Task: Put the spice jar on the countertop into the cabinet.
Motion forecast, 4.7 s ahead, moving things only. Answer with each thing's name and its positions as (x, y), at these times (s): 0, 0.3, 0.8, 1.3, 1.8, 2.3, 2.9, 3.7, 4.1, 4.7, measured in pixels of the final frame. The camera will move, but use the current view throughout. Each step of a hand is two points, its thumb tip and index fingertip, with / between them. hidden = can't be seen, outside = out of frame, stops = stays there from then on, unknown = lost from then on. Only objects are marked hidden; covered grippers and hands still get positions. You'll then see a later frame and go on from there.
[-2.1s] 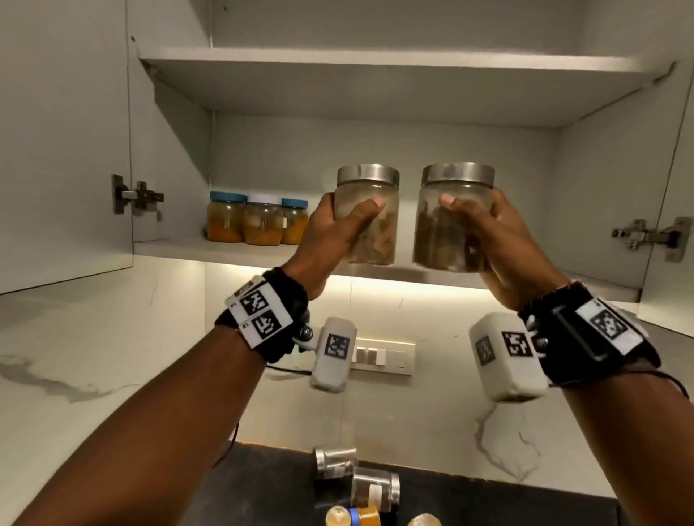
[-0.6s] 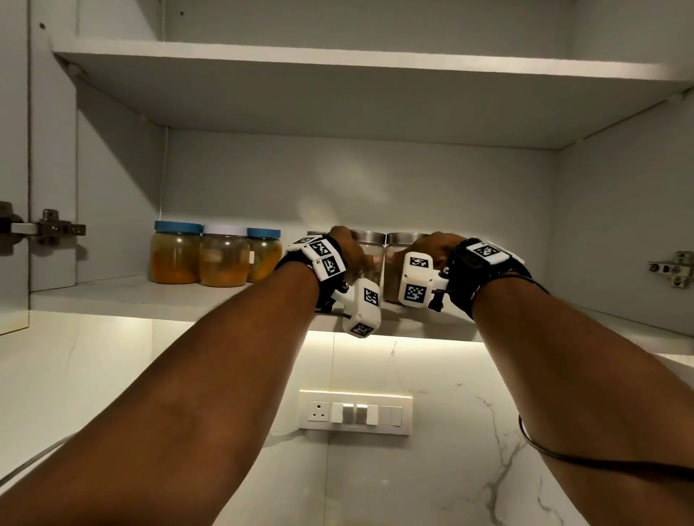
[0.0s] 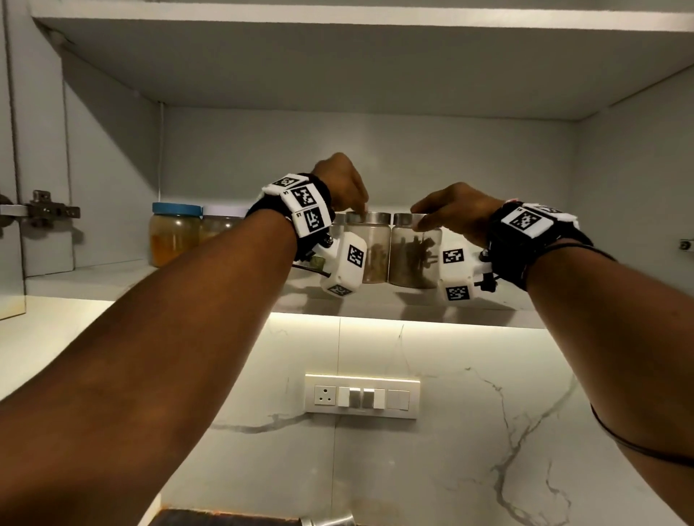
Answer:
steel-lidded glass jar with dark brown spice: (414, 251) (409, 250) (397, 248) (393, 247) (399, 248) stops
left hand: (366, 210)/(364, 199) (367, 218)/(376, 207) (358, 215)/(372, 209) (361, 220)/(370, 215) (367, 204)/(371, 189) (403, 198)/(417, 194) (368, 512)/(372, 498) outside outside outside/(309, 515)
right hand: (415, 229)/(413, 212) (410, 231)/(406, 214) (403, 229)/(400, 214) (401, 230)/(400, 215) (407, 204)/(407, 198) (438, 195)/(424, 198) (427, 512)/(414, 509) outside outside outside

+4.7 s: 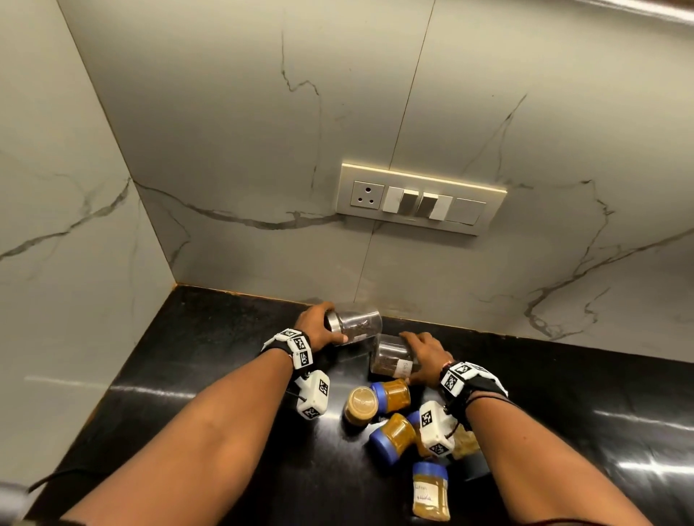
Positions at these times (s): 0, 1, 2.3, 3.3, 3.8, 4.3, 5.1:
steel-lidded jar labelled cloves: (355, 326) (299, 499) outside hidden hidden hidden outside
steel-lidded jar labelled black pepper: (394, 358) (364, 499) outside hidden hidden outside outside
left hand: (347, 340)/(332, 308) (308, 499)/(278, 432) (354, 515)/(330, 438) unknown
right hand: (406, 380)/(401, 334) (375, 525)/(365, 449) outside/(446, 452) unknown

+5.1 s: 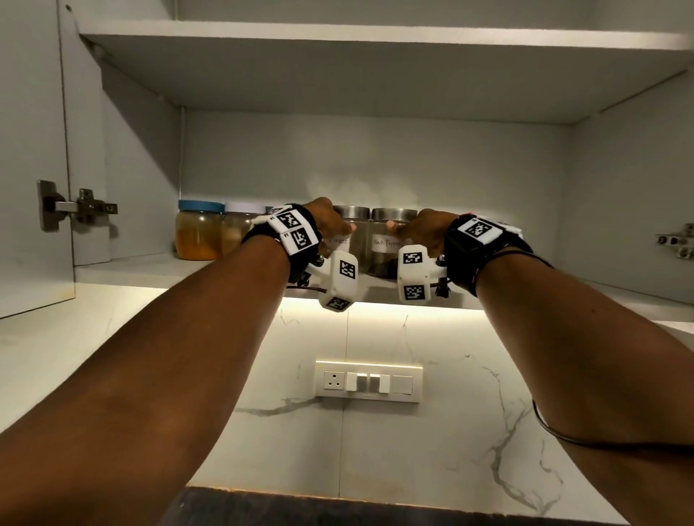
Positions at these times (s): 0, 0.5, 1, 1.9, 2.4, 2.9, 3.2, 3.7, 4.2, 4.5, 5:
steel-lidded jar labelled black pepper: (391, 243) (383, 242) (383, 242) (379, 234) stops
small blue-lidded jar of mustard-yellow powder: hidden hidden hidden outside outside outside outside outside outside (422, 489) (492, 299)
small blue-lidded labelled jar of yellow spice: hidden hidden hidden outside outside outside outside outside outside (550, 523) (634, 305)
left hand: (356, 229)/(346, 231) (342, 233)/(337, 233) (349, 229)/(344, 233) (353, 345)/(354, 351) outside outside outside outside outside (436, 499)/(403, 432) (522, 292)/(484, 245)
right hand: (388, 221)/(405, 235) (380, 229)/(390, 243) (383, 234)/(387, 236) (438, 394)/(425, 391) outside outside outside outside outside outside/(515, 453) (620, 302)/(595, 254)

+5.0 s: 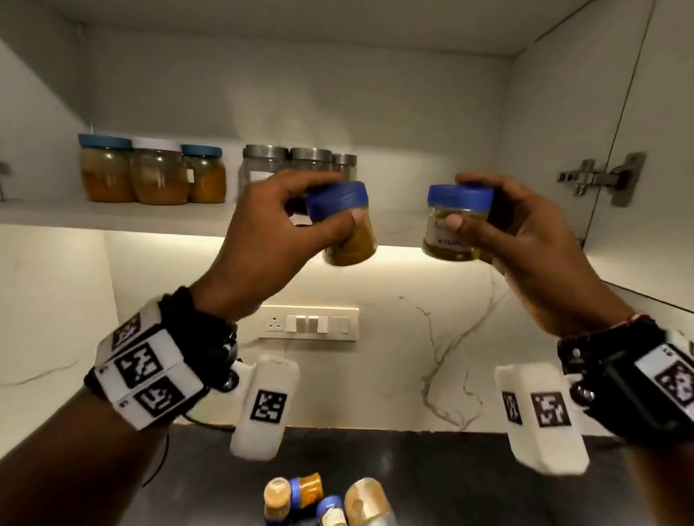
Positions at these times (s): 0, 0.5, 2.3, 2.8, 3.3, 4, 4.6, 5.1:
small blue-lidded jar of mustard-yellow powder: (343, 222) (370, 171) hidden hidden hidden (380, 200) stops
small blue-lidded labelled jar of yellow spice: (457, 222) (427, 171) hidden hidden (404, 189) (405, 201) stops
left hand: (360, 213)/(345, 169) (384, 153)/(372, 134) unknown
right hand: (458, 223)/(459, 180) (420, 167)/(428, 152) unknown

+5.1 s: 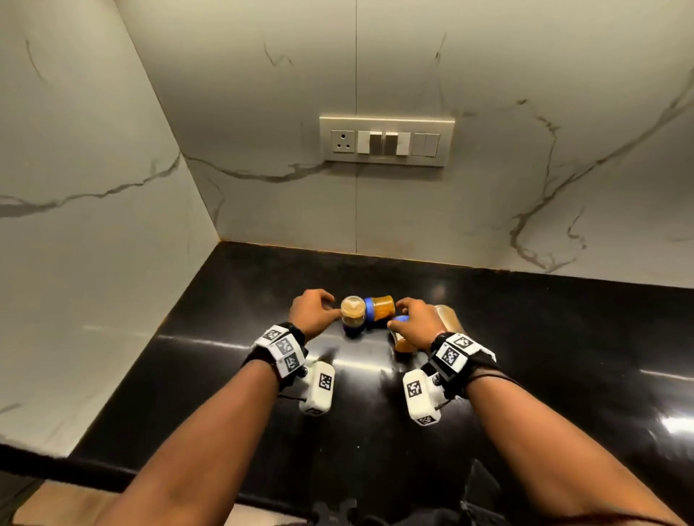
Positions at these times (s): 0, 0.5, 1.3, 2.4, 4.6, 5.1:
small blue-lidded jar of beige powder: (352, 312) (358, 309) (334, 322) (547, 72) hidden hidden
small blue-lidded labelled jar of brown spice: (401, 334) (391, 327) (385, 332) outside hidden hidden
left hand: (345, 313)/(335, 303) (362, 322)/(353, 304) (329, 323)/(343, 326) (618, 100)/outside unknown
right hand: (390, 323)/(395, 311) (384, 337)/(399, 323) (375, 332)/(388, 314) (688, 127)/outside unknown

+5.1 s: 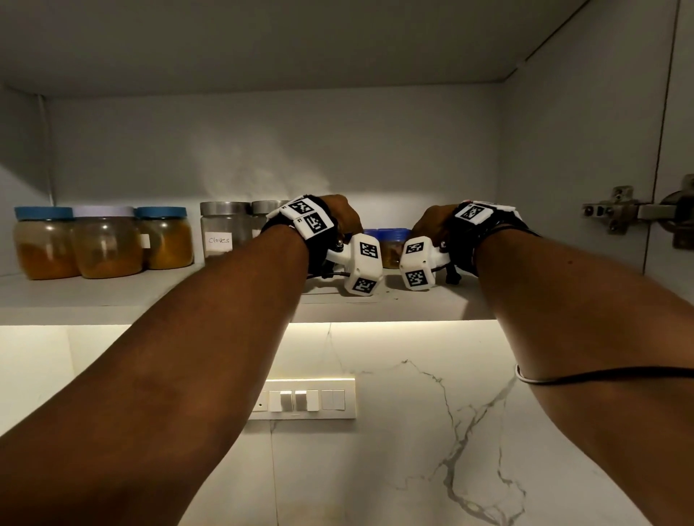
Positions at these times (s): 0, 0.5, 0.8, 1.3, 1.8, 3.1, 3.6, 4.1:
small blue-lidded jar of orange powder: outside outside outside outside outside outside (346, 306) (379, 235)

